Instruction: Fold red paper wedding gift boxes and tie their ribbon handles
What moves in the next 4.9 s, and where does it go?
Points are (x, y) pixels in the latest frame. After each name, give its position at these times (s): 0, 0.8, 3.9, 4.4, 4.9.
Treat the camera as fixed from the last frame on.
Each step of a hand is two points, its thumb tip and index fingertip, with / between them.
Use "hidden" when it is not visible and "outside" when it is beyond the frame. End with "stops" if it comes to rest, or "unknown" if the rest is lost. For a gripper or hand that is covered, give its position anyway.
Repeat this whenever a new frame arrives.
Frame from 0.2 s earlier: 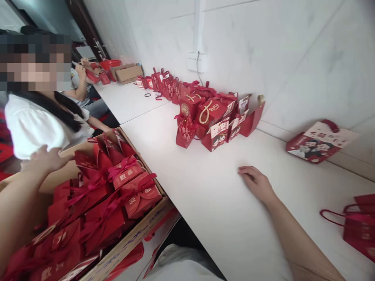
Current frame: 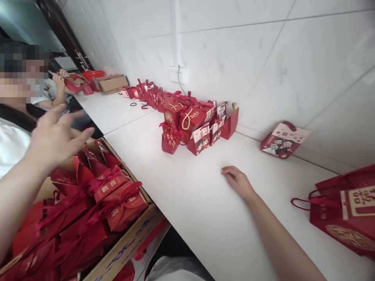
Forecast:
red floral triangular gift box with ribbon loop: (171, 140) (176, 152) (261, 178) stops
left hand: (93, 128)/(82, 116) (167, 144)/(164, 143) (256, 186)/(257, 170) (255, 186)/(255, 169) (255, 186)/(255, 168)

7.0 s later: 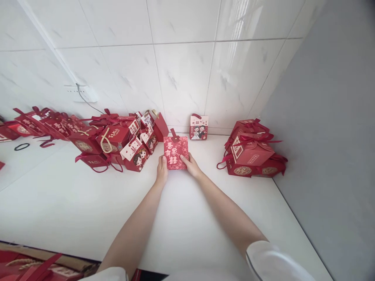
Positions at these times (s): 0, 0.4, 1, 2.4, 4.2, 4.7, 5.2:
red floral triangular gift box with ribbon loop: (176, 153) (181, 152) (184, 153) (182, 161) stops
left hand: (164, 156)/(167, 154) (169, 154)/(172, 153) (180, 162)/(178, 154) (178, 169)/(177, 153) (180, 168)/(177, 154) (179, 167)/(176, 154) (168, 160)/(166, 155)
right hand: (181, 154)/(181, 150) (192, 151)/(185, 150) (200, 154)/(189, 151) unknown

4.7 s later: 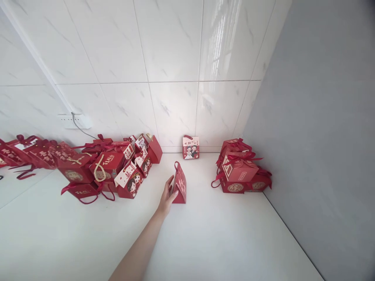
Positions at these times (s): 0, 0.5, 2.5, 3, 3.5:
left hand: (177, 190)/(174, 176) (166, 184)/(164, 178) unknown

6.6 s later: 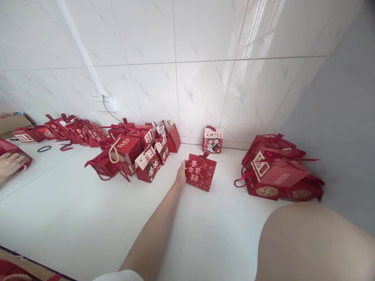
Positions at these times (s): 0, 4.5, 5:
left hand: (183, 161)/(193, 161) (190, 182)/(186, 169) (189, 164)/(192, 160)

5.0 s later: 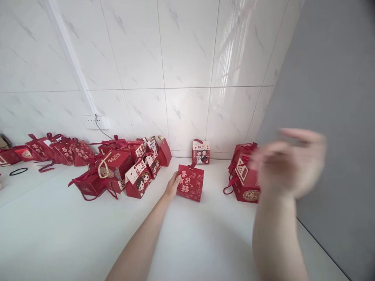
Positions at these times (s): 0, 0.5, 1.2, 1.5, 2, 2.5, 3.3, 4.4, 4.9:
red floral triangular gift box with ribbon loop: (190, 183) (191, 183) (188, 192) stops
left hand: (180, 175)/(183, 172) (188, 168)/(190, 169) (185, 180)/(188, 179) (185, 180)/(185, 182) (185, 181)/(185, 183) (188, 180)/(181, 183) (183, 182)/(174, 182) (183, 185)/(182, 181) (183, 182)/(183, 183)

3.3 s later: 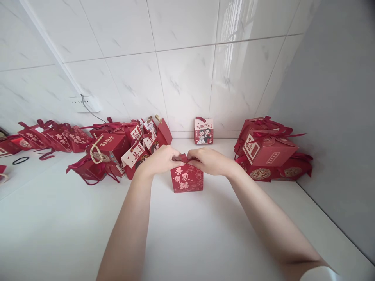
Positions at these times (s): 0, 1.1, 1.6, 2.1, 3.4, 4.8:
left hand: (182, 164)/(172, 165) (182, 167)/(181, 163) (182, 164)/(182, 165) (183, 163)/(183, 165) (183, 165)/(183, 167) (186, 165)/(171, 171)
right hand: (192, 162)/(194, 166) (200, 165)/(193, 163) (201, 162)/(192, 163) (195, 162)/(194, 163) (200, 160)/(190, 160) (194, 160)/(186, 154)

